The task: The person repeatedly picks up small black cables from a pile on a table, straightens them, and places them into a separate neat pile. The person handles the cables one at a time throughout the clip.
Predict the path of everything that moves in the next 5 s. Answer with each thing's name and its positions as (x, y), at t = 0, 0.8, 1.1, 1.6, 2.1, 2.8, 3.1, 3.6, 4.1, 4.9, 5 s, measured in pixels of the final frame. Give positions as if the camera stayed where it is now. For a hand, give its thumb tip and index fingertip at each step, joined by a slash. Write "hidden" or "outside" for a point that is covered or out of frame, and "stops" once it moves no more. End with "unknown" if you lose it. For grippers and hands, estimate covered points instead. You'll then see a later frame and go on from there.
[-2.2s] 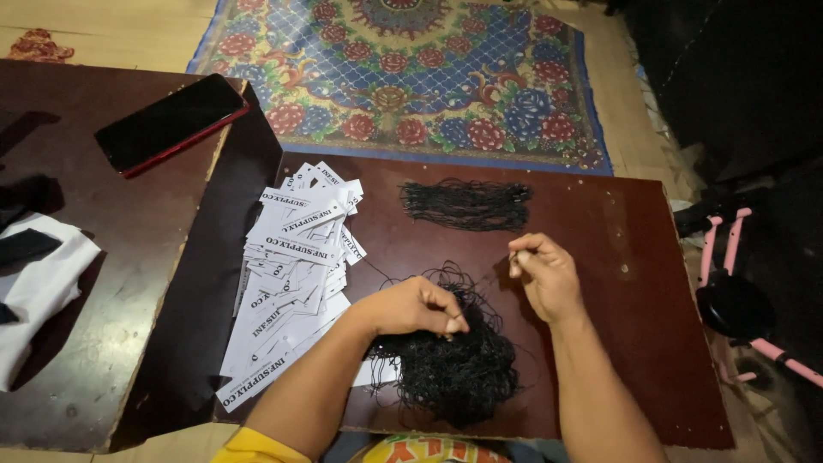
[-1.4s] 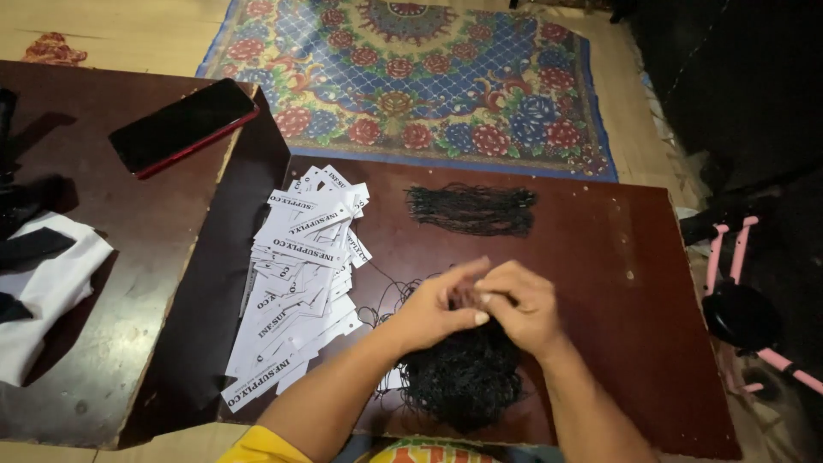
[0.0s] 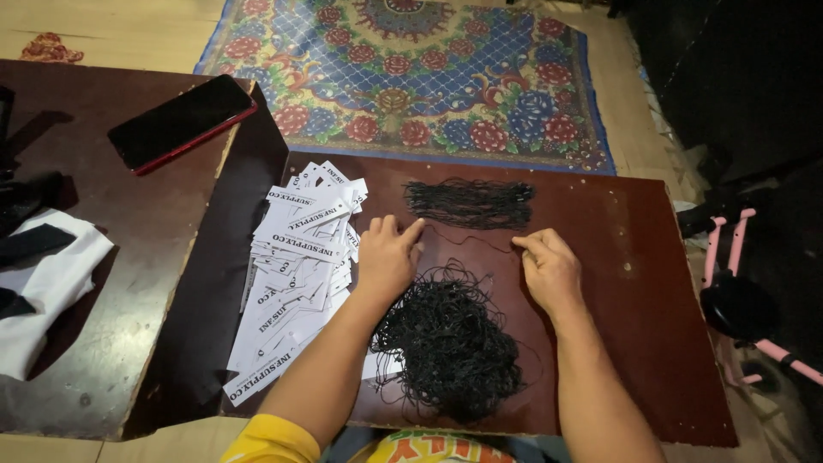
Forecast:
thin black cable: hidden hidden hidden hidden (475, 272) (468, 248) (470, 244) stops
left hand: (422, 245)/(421, 226) (430, 248)/(417, 220) (431, 247)/(418, 218) (438, 248)/(428, 207) (472, 295)/(477, 274) (416, 244)/(406, 245) (415, 246)/(403, 243) (417, 247)/(405, 245) (411, 246)/(406, 243) (407, 252)/(411, 246) (410, 256)/(414, 247)
right hand: (529, 254)/(514, 244) (524, 252)/(524, 236) (523, 251)/(524, 233) (494, 279)/(496, 275) (481, 269)/(483, 272) (521, 254)/(526, 253) (534, 247)/(528, 240) (524, 246)/(511, 240) (529, 247)/(513, 247) (527, 259)/(512, 254) (529, 260)/(514, 255)

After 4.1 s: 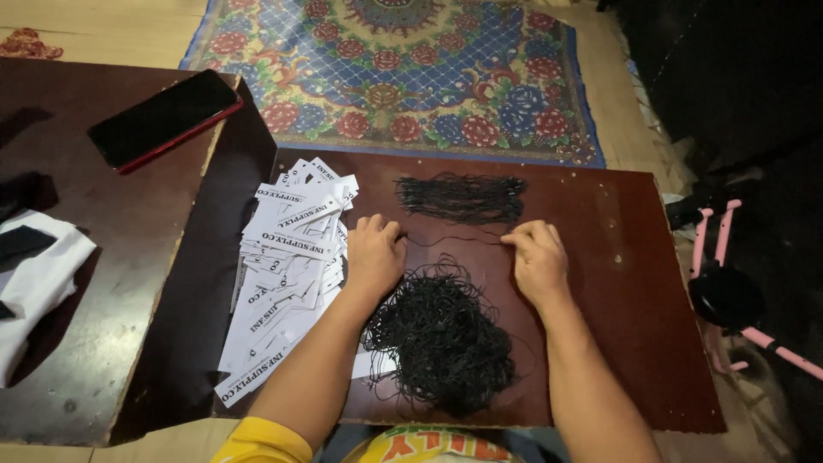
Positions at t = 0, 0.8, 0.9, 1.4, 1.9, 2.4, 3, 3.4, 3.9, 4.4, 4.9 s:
left hand: (403, 242)/(398, 239) (399, 249)/(403, 242) (402, 252)/(406, 243) (406, 260)/(404, 239) (423, 252)/(406, 219) (426, 249)/(406, 215) (427, 249)/(427, 227) (421, 245)/(426, 228) (448, 269)/(456, 268) (459, 291)/(461, 282) (447, 275)/(449, 274)
right hand: (520, 241)/(505, 242) (519, 253)/(503, 249) (521, 254)/(505, 249) (520, 251)/(510, 243) (515, 251)/(515, 233) (515, 249)/(517, 230) (515, 247)/(517, 226) (457, 295)/(453, 285) (455, 290)/(456, 296) (463, 279)/(458, 270) (449, 298)/(448, 266)

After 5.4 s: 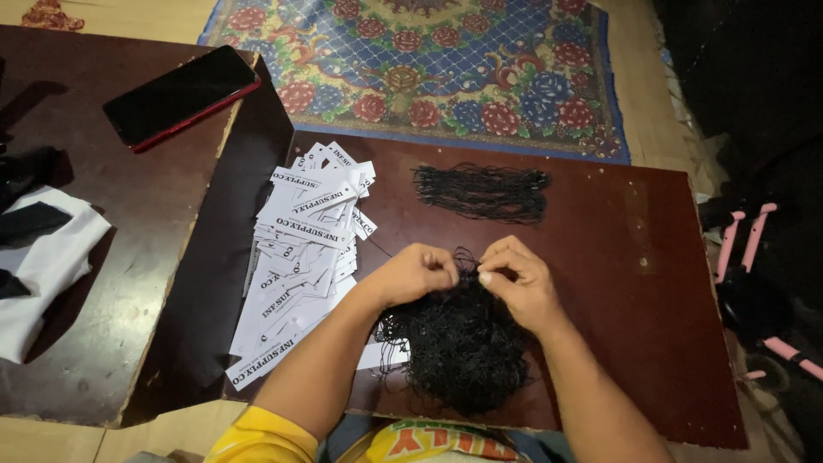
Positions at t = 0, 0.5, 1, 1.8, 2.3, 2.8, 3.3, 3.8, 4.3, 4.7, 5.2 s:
thin black cable: (468, 273) (505, 270) (479, 239) (490, 233) (487, 233) (482, 231) (483, 223) hidden hidden hidden hidden
left hand: (454, 281)/(459, 280) (470, 282)/(475, 287) (424, 233)/(415, 234) (437, 254)/(447, 246) (435, 253)/(442, 244) (430, 245)/(429, 225) (440, 243)/(428, 214) (437, 241)/(424, 201) (457, 258)/(463, 245) (461, 313)/(464, 290) (456, 300)/(453, 290)
right hand: (477, 274)/(479, 271) (549, 238)/(551, 236) (540, 244)/(539, 244) (550, 251)/(536, 244) (551, 256)/(532, 248) (542, 253)/(531, 239) (536, 253)/(533, 232) (534, 249)/(528, 231) (463, 306)/(467, 308) (487, 278)/(484, 263) (478, 304)/(476, 302)

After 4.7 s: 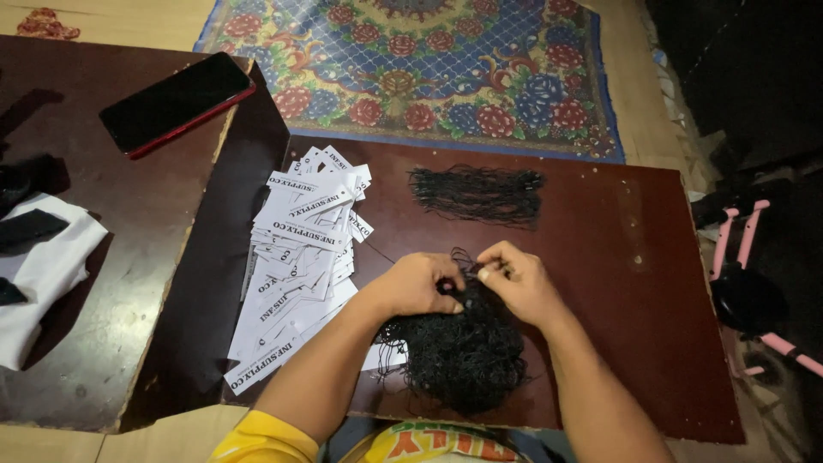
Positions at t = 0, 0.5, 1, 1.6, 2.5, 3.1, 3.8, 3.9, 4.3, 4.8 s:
thin black cable: hidden hidden (474, 273) (465, 271) (474, 240) (472, 241) (476, 241) (476, 241) (478, 241) (480, 226)
left hand: (458, 311)/(460, 289) (453, 299)/(450, 289) (459, 279)/(465, 271) (455, 271)/(465, 258) (422, 237)/(412, 236) (408, 243)/(408, 242) (417, 264)/(419, 234) (414, 261)/(417, 230) (425, 261)/(421, 231) (441, 253)/(422, 217)
right hand: (484, 276)/(481, 262) (475, 303)/(473, 300) (484, 283)/(483, 281) (472, 294)/(477, 299) (527, 246)/(529, 242) (541, 249)/(530, 241) (533, 261)/(525, 252) (534, 261)/(525, 252) (537, 260)/(528, 249) (534, 261)/(533, 238)

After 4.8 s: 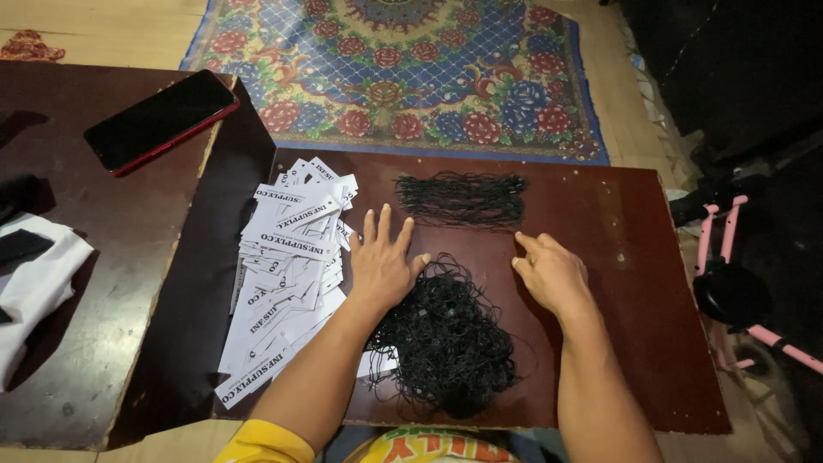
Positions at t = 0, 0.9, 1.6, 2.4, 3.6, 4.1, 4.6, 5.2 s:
thin black cable: hidden hidden (440, 275) (460, 276) (458, 245) (458, 241) (458, 240) (463, 231)
left hand: (428, 257)/(407, 223) (413, 243)/(413, 219) (437, 257)/(453, 251) (442, 286)/(444, 284) (406, 237)/(393, 241) (390, 242)/(389, 239) (401, 251)/(406, 248) (411, 250)/(409, 230)
right hand: (519, 261)/(517, 239) (449, 292)/(439, 288) (443, 291)/(436, 290) (486, 271)/(474, 267) (511, 248)/(514, 242) (529, 248)/(522, 241) (519, 261)/(508, 253) (518, 261)/(516, 241)

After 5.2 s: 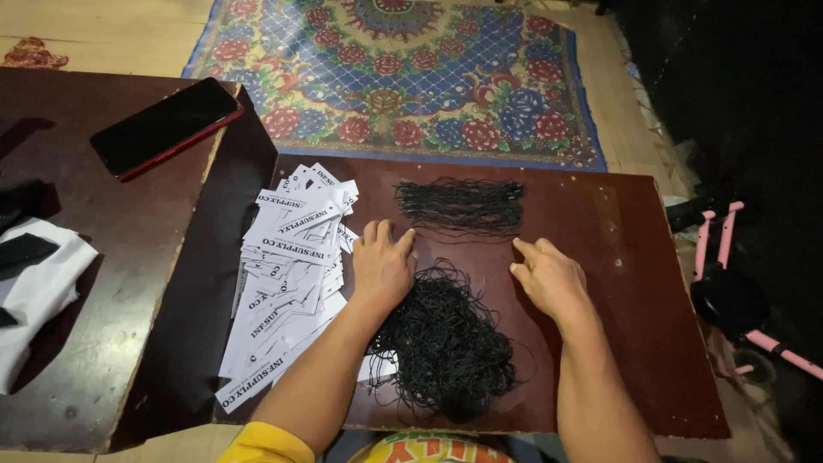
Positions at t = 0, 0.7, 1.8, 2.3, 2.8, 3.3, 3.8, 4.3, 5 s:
bundle of straightened black cables: (459, 207) (459, 207) (472, 205) (468, 201) (470, 200) (471, 201) (469, 202) (469, 198) (476, 200)
left hand: (413, 254)/(410, 235) (407, 240)/(398, 215) (456, 253)/(453, 174) (452, 225)/(441, 175) (460, 223)/(445, 171) (442, 185)/(438, 177) (449, 233)/(435, 177) (453, 223)/(435, 169) (450, 223)/(438, 181)
right hand: (519, 266)/(516, 245) (520, 250)/(536, 215) (485, 250)/(490, 184) (488, 224)/(494, 187) (482, 233)/(492, 178) (505, 211)/(503, 181) (488, 242)/(498, 182) (494, 219)/(501, 182) (507, 226)/(517, 176)

